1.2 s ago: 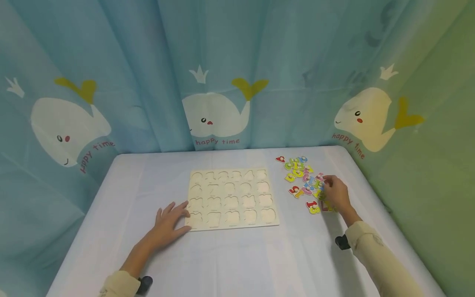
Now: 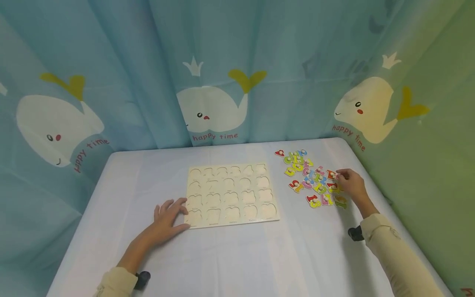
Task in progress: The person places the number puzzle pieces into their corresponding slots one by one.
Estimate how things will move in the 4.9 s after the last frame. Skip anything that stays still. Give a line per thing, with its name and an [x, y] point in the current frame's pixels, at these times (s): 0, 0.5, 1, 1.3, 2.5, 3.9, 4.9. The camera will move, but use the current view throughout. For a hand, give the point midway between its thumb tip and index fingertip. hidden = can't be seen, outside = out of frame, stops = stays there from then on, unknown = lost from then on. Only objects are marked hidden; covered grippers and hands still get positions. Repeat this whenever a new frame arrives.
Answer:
pink number 0 puzzle piece: [339, 176] [340, 178] [340, 178] [341, 178] [234, 177] [193, 174] [194, 175]
right hand: [339, 175] [346, 182] [342, 177] [342, 175] [236, 174] [194, 172] [199, 172]

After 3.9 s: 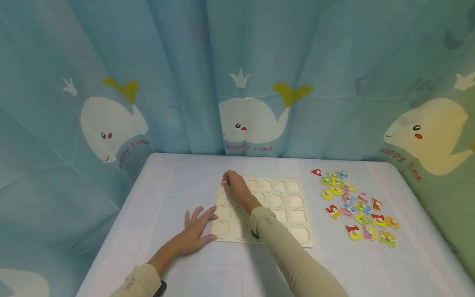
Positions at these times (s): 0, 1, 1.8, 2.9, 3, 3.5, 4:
red number 1 puzzle piece: [377, 205] [377, 205] [377, 205] [377, 205] [377, 205] [375, 202] [341, 191]
right hand: [225, 180] [230, 181] [306, 180] [377, 202] [377, 202] [373, 198] [338, 190]

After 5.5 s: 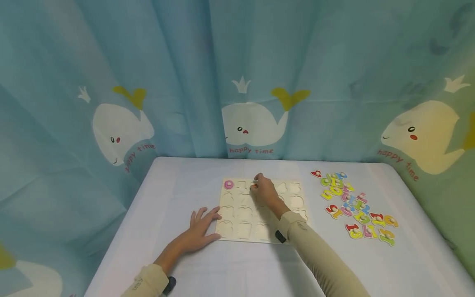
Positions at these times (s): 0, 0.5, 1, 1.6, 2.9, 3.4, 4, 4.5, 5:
red number 1 puzzle piece: [255, 183] [243, 184] stops
blue number 2 puzzle piece: [341, 176] [341, 176] [341, 176] [341, 176] [346, 175] [343, 175] [342, 172] [310, 172] [283, 179]
right hand: [254, 183] [242, 180] [240, 182] [260, 180] [347, 172] [347, 172] [345, 168] [312, 169] [284, 175]

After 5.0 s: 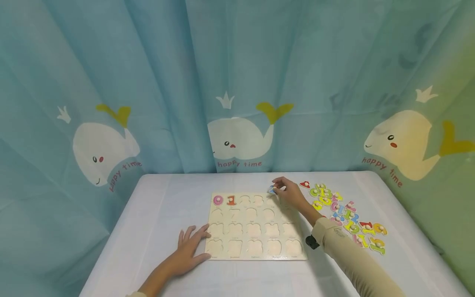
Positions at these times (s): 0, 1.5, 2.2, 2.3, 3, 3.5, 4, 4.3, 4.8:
blue number 2 puzzle piece: [272, 191] [251, 200] [248, 200] stops
right hand: [273, 186] [250, 200] [248, 196] [246, 196] [243, 197] [265, 190] [298, 190] [312, 189] [325, 185]

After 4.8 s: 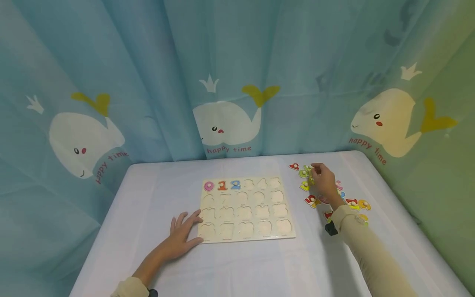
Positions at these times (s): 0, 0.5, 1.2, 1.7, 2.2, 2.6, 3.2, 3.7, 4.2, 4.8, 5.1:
green number 3 puzzle piece: [308, 168] [308, 168] [310, 169] [298, 162] [267, 183] [258, 189] [250, 183] stops
right hand: [313, 168] [320, 168] [313, 166] [299, 159] [267, 178] [257, 184] [250, 181] stops

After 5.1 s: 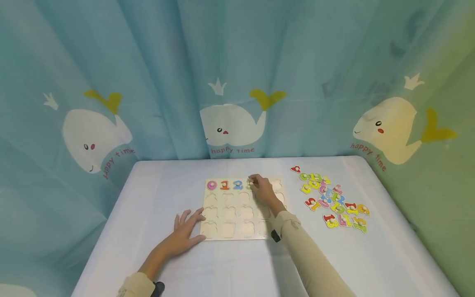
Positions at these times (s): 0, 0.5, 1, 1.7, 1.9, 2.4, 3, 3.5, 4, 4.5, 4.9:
right hand: [250, 181] [269, 180] [274, 198] [274, 195] [275, 195] [293, 184] [311, 171] [306, 169] [299, 168] [295, 168] [284, 169]

